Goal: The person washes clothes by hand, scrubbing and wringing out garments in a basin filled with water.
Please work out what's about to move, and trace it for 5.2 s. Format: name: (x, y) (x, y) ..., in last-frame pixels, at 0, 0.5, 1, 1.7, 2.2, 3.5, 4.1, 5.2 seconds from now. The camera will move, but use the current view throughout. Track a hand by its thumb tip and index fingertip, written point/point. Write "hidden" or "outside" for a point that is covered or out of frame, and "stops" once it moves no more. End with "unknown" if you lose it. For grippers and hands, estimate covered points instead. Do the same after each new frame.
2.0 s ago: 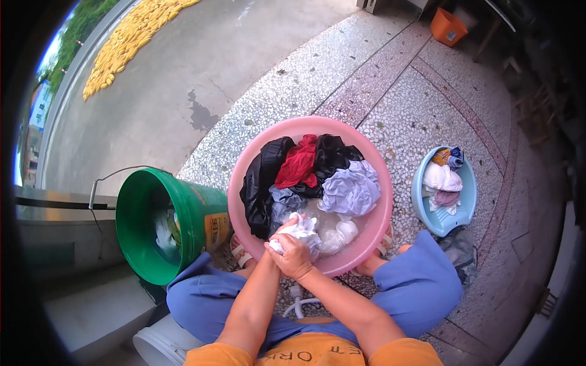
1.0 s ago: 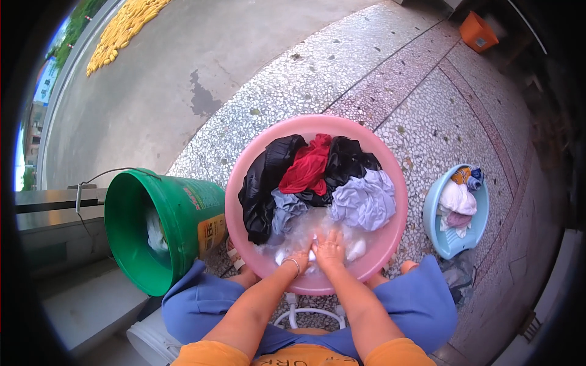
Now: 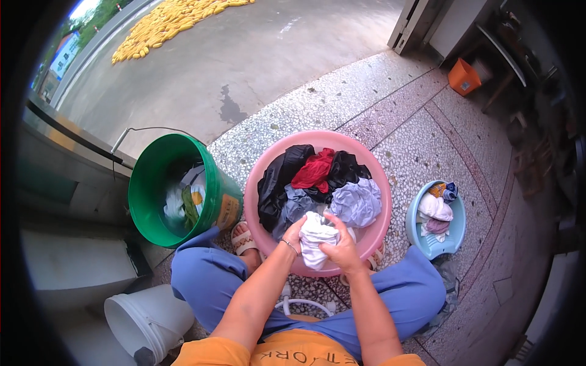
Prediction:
white garment with pink print: (316, 240) (316, 233) (308, 236) (320, 231) (317, 228) (315, 240) (351, 208) (308, 242)
left hand: (307, 215)/(320, 216) (311, 225)/(315, 227) (292, 234)/(289, 231) (309, 216)/(318, 219) (306, 227)/(302, 224) (309, 225)/(316, 230) (321, 229)/(331, 189) (297, 247)/(301, 233)
right hand: (320, 244)/(323, 220) (324, 223)/(327, 229) (305, 243)/(312, 225) (295, 239)/(298, 244) (328, 215)/(335, 213) (323, 216)/(325, 223) (402, 182)/(391, 157) (312, 244)/(316, 228)

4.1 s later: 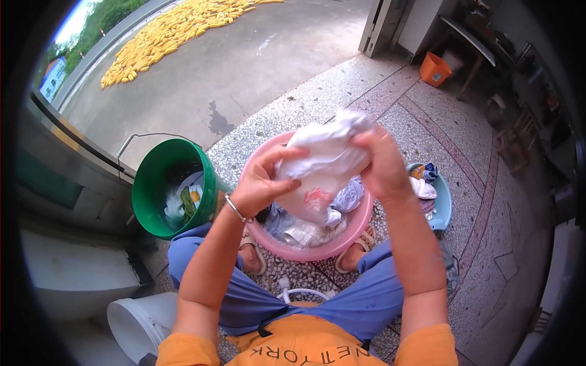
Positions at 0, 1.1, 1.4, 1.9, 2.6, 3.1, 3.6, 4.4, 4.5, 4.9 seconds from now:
white garment with pink print: (322, 163) (303, 236) (302, 240) (305, 224) (325, 172) (306, 214) (304, 216) (316, 209) (311, 212) (311, 218)
left hand: (302, 184)/(306, 153) (293, 241)/(296, 228) (288, 246)/(289, 247) (284, 228)/(288, 224) (322, 155)/(330, 153) (304, 238)/(303, 221) (292, 201)/(297, 194) (288, 211)/(291, 208) (296, 218)/(298, 213) (311, 236)/(308, 216)
right hand: (357, 135)/(346, 119) (307, 237)/(309, 221) (313, 242)/(314, 236) (323, 227)/(324, 221) (337, 169)/(347, 133) (314, 221)/(318, 218) (315, 219)/(324, 204) (327, 187)/(328, 177) (323, 199)/(321, 192) (322, 228)/(320, 209)

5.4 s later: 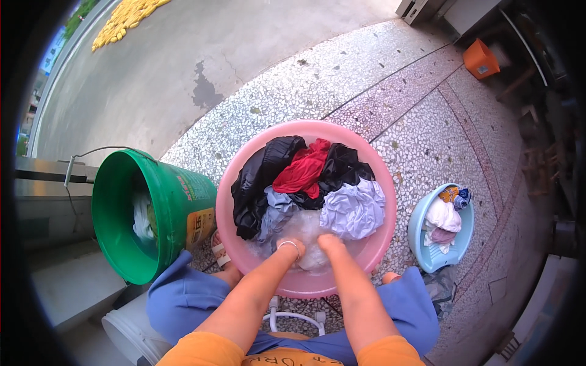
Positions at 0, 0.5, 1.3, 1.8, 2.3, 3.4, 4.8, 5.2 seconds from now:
white garment with pink print: (311, 249) (315, 232) (305, 244) (298, 252) (308, 285) (328, 257) (321, 274) (326, 250)
left hand: (297, 254)/(297, 248) (318, 257)/(306, 217) (300, 258)/(289, 242) (281, 249)/(286, 245) (287, 227)/(310, 242) (319, 271)/(334, 266) (298, 280)/(334, 271) (333, 271)/(328, 250)
right hand: (320, 241)/(319, 235) (322, 240)/(324, 229) (318, 238)/(332, 215) (308, 262)/(309, 251) (304, 325)/(309, 311) (350, 216)/(329, 211) (367, 239)/(344, 224) (322, 218)/(325, 211)

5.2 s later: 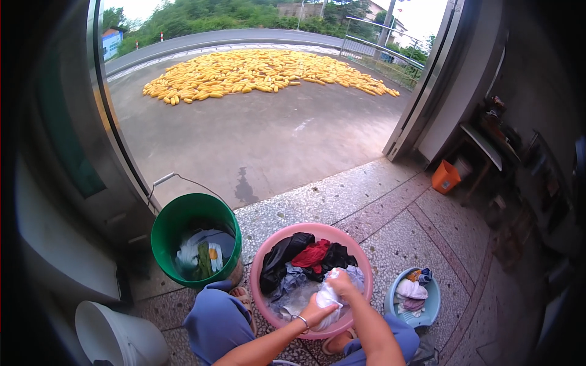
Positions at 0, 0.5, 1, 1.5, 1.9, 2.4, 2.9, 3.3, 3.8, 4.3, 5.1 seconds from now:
white garment with pink print: (328, 298) (324, 297) (306, 305) (325, 279) (340, 292) (312, 299) (293, 291) (287, 289) (326, 275) (259, 228) (198, 251)
left hand: (334, 304)/(329, 297) (318, 294)/(321, 294) (316, 307)/(326, 318) (320, 273)/(319, 260) (349, 301)/(356, 292) (333, 329)/(335, 326) (335, 328)/(343, 325) (329, 325)/(337, 323) (329, 284)/(326, 256) (255, 227)/(233, 200) (284, 278)/(291, 272)
right hand: (325, 280)/(327, 277) (318, 288)/(323, 279) (312, 309)/(314, 304) (347, 271)/(350, 273) (331, 261)/(325, 272) (303, 277)/(307, 283) (294, 286)/(300, 289) (289, 285)/(295, 287) (337, 265)/(325, 272) (337, 270)/(333, 272) (348, 284)/(348, 285)

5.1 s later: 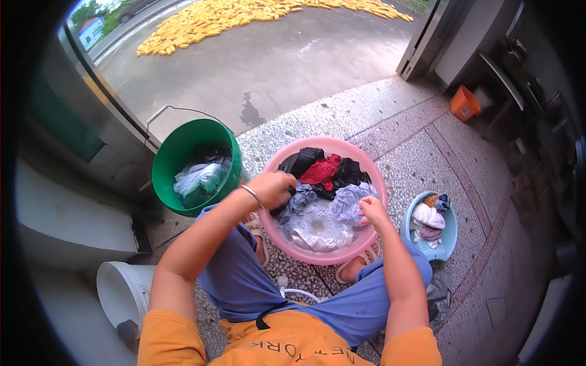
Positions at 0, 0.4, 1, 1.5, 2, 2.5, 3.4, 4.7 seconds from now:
grey-blue garment: (299, 200) (299, 200) (305, 218) (313, 197) (338, 176) (340, 190) (323, 211) (310, 206)
left hand: (286, 193)/(294, 186) (299, 258)/(301, 257) (305, 253)/(308, 249) (294, 204)/(296, 198) (322, 183)/(326, 176) (325, 159)/(329, 159) (302, 226)/(316, 212) (292, 202)/(296, 199)
right hand: (361, 202)/(361, 204) (335, 230)/(335, 223) (313, 233)/(314, 224) (326, 199)/(327, 191) (371, 150)/(372, 143) (384, 193)/(382, 189) (329, 225)/(334, 211) (331, 198)/(331, 196)

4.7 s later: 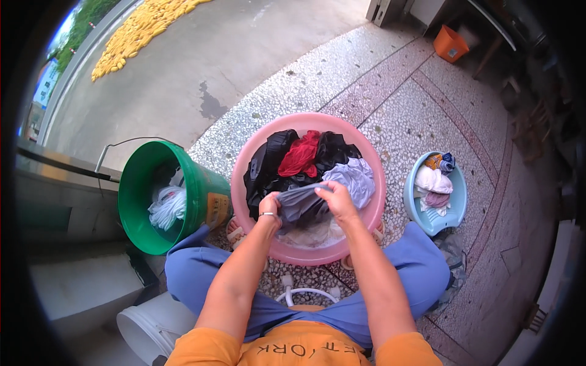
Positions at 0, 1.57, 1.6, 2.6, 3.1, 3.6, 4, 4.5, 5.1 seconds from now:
grey-blue garment: (300, 201) (298, 206) (300, 209) (341, 193) (334, 172) (344, 222) (330, 200) (322, 215) (330, 208)
left hand: (281, 198)/(285, 194) (289, 206)/(297, 213) (289, 205)/(300, 211) (283, 171)/(289, 167) (301, 196)/(302, 191) (298, 193)/(308, 191) (336, 228)/(342, 219) (313, 208)/(323, 209) (343, 238)/(341, 235)
right hand: (321, 191)/(321, 188) (293, 236)/(296, 239) (297, 230)/(299, 237) (426, 141)/(425, 137) (387, 161)/(392, 138) (388, 231)/(365, 195) (342, 205)/(338, 205) (327, 234)/(324, 227) (346, 203)/(335, 211)

